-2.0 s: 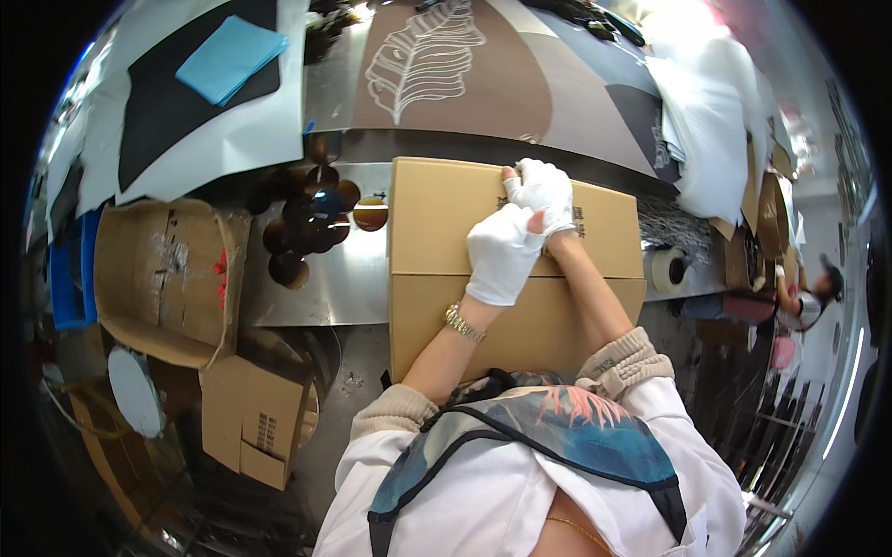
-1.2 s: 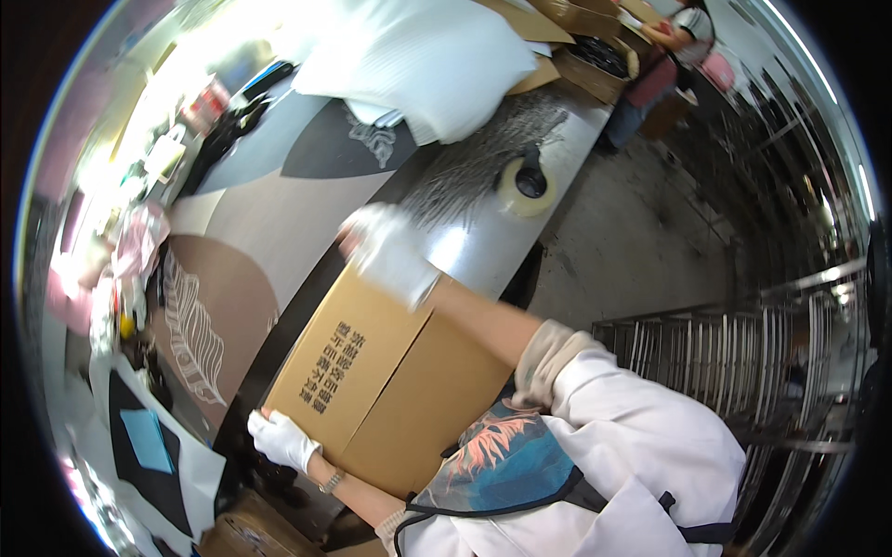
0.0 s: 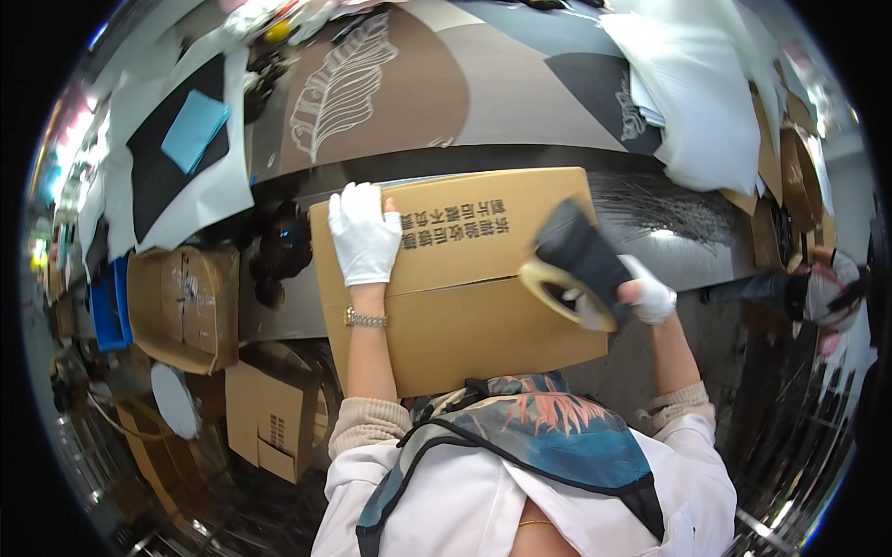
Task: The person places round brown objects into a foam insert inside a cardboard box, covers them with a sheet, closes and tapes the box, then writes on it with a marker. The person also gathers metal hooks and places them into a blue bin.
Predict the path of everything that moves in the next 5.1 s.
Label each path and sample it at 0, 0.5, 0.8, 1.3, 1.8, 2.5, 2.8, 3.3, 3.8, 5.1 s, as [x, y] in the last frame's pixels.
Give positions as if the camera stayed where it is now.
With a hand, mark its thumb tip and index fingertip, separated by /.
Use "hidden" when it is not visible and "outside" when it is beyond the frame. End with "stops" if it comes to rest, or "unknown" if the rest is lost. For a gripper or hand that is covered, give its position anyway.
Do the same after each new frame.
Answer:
black tape dispenser with clear tape: [574, 267] [526, 268] [482, 276] [525, 278] [618, 266] [558, 89] stops
bundle of long metal hooks: [666, 212] [666, 212] [666, 212] [666, 212] [666, 212] [666, 212] [666, 212] [666, 212] [714, 223] [695, 216]
closed cardboard box with printed text: [457, 283] [437, 281] [437, 281] [472, 277] [474, 268] [499, 272] [513, 260] stops
left hand: [386, 201]/[373, 189] [460, 233]/[470, 246] [267, 301]/[281, 304] [380, 294]/[345, 255] [591, 302]/[574, 286] [620, 275]/[614, 269] [619, 272]/[622, 255] [647, 185]/[629, 166] [693, 271]/[701, 231] [678, 257]/[683, 219]
right hand: [624, 296]/[575, 280] [565, 286]/[539, 276] [497, 289]/[513, 270] [536, 271]/[537, 261] [599, 271]/[600, 261] [571, 126]/[580, 116] [674, 244]/[675, 242] [702, 262]/[699, 261] [725, 206]/[724, 212] [729, 214]/[728, 214]

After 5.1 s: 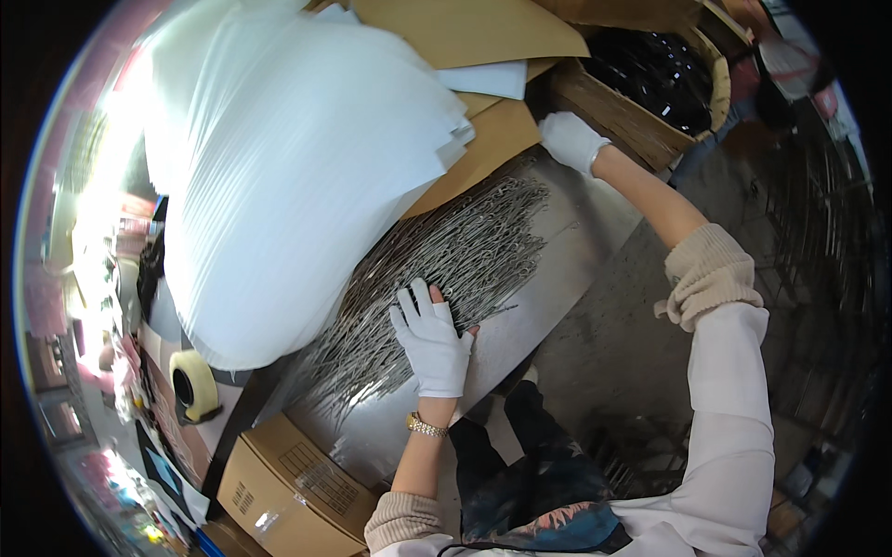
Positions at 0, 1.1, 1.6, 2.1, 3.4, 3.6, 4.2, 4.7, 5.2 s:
bundle of long metal hooks: [432, 278] [424, 296] [430, 279] [447, 294] [438, 300] [442, 296] [460, 285] [441, 307] [447, 309]
left hand: [474, 331]/[429, 290] [315, 387]/[318, 387] [399, 308]/[376, 304] [418, 290]/[406, 304] [339, 346]/[342, 340] [384, 254]/[376, 266] [498, 324]/[429, 278] [492, 327]/[434, 281] [486, 350]/[432, 283]
right hand: [550, 140]/[551, 139] [470, 321]/[434, 268] [476, 323]/[450, 269] [486, 337]/[456, 289] [474, 333]/[431, 284] [473, 333]/[435, 284] [525, 123]/[534, 108] [459, 223]/[463, 218] [445, 279]/[458, 274]

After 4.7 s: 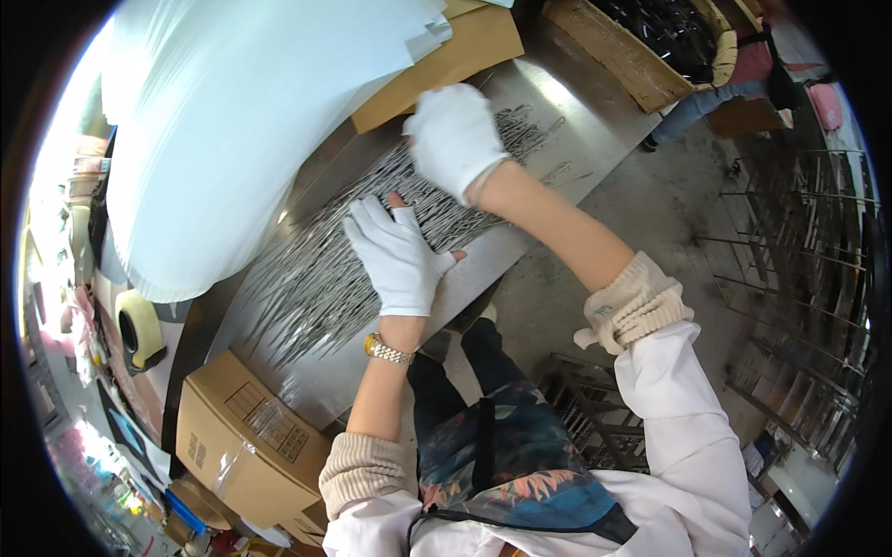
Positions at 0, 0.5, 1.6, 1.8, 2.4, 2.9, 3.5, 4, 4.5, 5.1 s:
bundle of long metal hooks: [397, 230] [399, 238] [412, 238] [412, 232] [417, 233] [378, 255] [360, 268] [368, 265] stops
left hand: [452, 252]/[390, 196] [444, 278]/[388, 199] [435, 274]/[381, 208] [435, 277]/[381, 210] [430, 279]/[389, 204] [440, 268]/[392, 202] [250, 324]/[252, 325] [256, 324]/[256, 318] [287, 340]/[288, 339] [435, 300]/[373, 240]
right hand: [423, 135]/[429, 131] [403, 196]/[418, 193] [441, 196]/[443, 182] [611, 115]/[597, 110] [543, 133]/[504, 128] [483, 202]/[499, 169] [403, 248]/[395, 212] [397, 275]/[388, 233] [399, 273]/[389, 230] [387, 243]/[384, 230]

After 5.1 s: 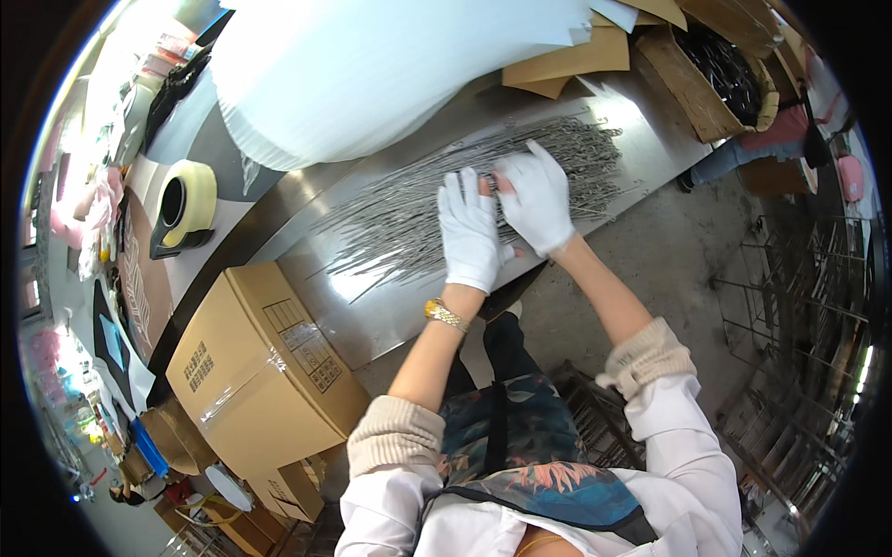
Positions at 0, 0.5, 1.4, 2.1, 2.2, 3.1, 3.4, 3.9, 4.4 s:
bundle of long metal hooks: [474, 202] [493, 193] [524, 273] [559, 314] [581, 305] [332, 174] [407, 203] [465, 266] [441, 275]
left hand: [515, 252]/[480, 178] [494, 239]/[466, 166] [500, 302]/[521, 243] [500, 341]/[534, 289] [506, 336]/[527, 275] [419, 245]/[382, 198] [486, 303]/[473, 282] [512, 305]/[497, 286] [484, 312]/[453, 282]
right hand: [500, 180]/[499, 168] [455, 162]/[473, 170] [560, 301]/[538, 264] [579, 351]/[557, 283] [587, 360]/[557, 272] [350, 271]/[360, 189] [427, 312]/[438, 254] [467, 287]/[471, 276] [431, 298]/[440, 264]

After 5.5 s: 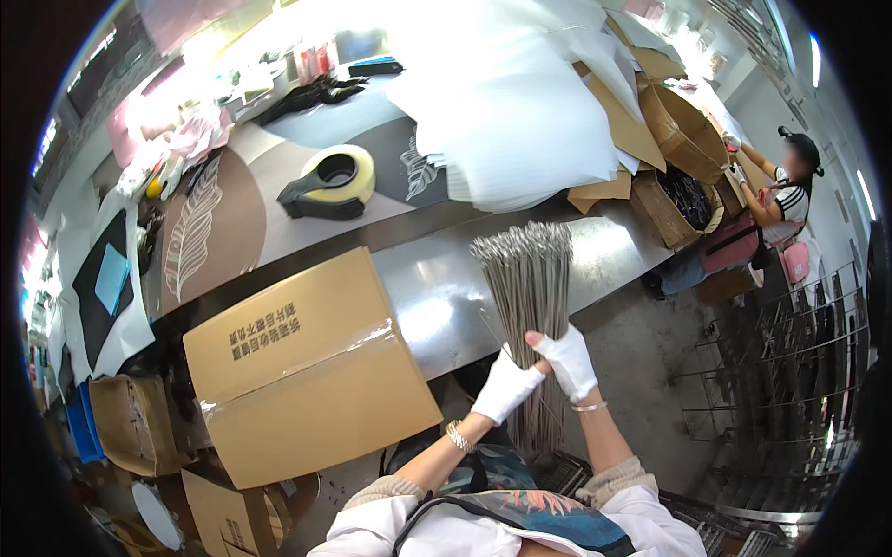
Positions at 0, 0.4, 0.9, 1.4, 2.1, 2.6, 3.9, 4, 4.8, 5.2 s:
bundle of long metal hooks: [530, 313] [523, 428] [366, 545] [215, 554] [99, 451] [85, 434] [86, 426] stops
left hand: [549, 365]/[532, 342] [500, 443]/[507, 442] outside/[419, 514] outside/[238, 543] [95, 452]/[102, 437] [77, 447]/[85, 439] [292, 556]/[303, 556] [285, 550]/[296, 551] [261, 505]/[272, 503] [223, 462]/[230, 451]
right hand: [528, 337]/[533, 319] [521, 448]/[530, 422] outside/[402, 528] outside/[257, 532] [110, 464]/[111, 459] [79, 436]/[87, 429] [100, 449]/[102, 449] [96, 455]/[98, 456] [210, 395]/[219, 390] [209, 201]/[209, 200]

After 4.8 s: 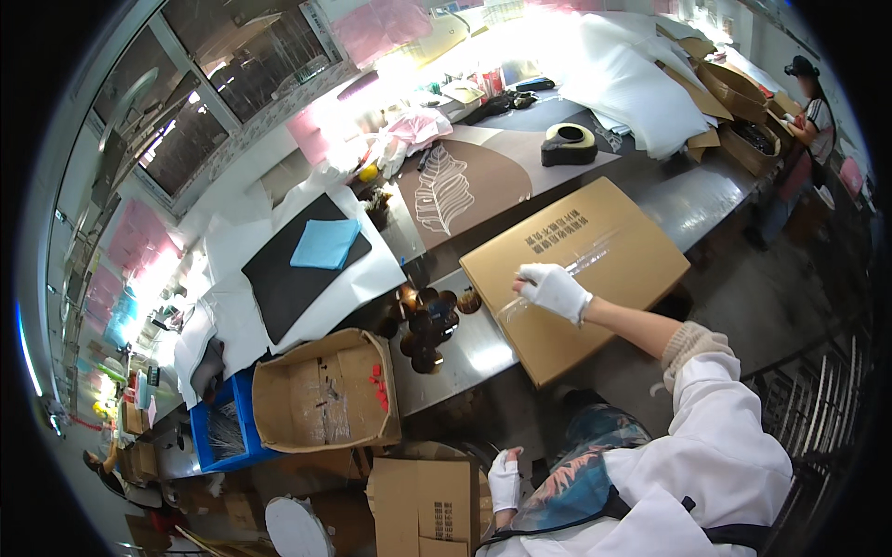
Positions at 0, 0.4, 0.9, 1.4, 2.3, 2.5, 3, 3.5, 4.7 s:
black marker: hidden [424, 165] [447, 206] [603, 319] [654, 231] [645, 232] [650, 231] stops
left hand: [510, 452]/[518, 450] [487, 392]/[486, 388] [495, 301]/[462, 284] [576, 308]/[563, 316] [575, 335]/[576, 332] [581, 333]/[582, 329] [580, 333]/[583, 325] [581, 331]/[583, 326] [586, 331]/[581, 328]
right hand: [516, 285]/[521, 283] [435, 180]/[433, 181] [453, 212]/[450, 206] [574, 295]/[576, 330] [636, 237]/[638, 243] [627, 238]/[631, 242] [630, 238]/[635, 242] stops

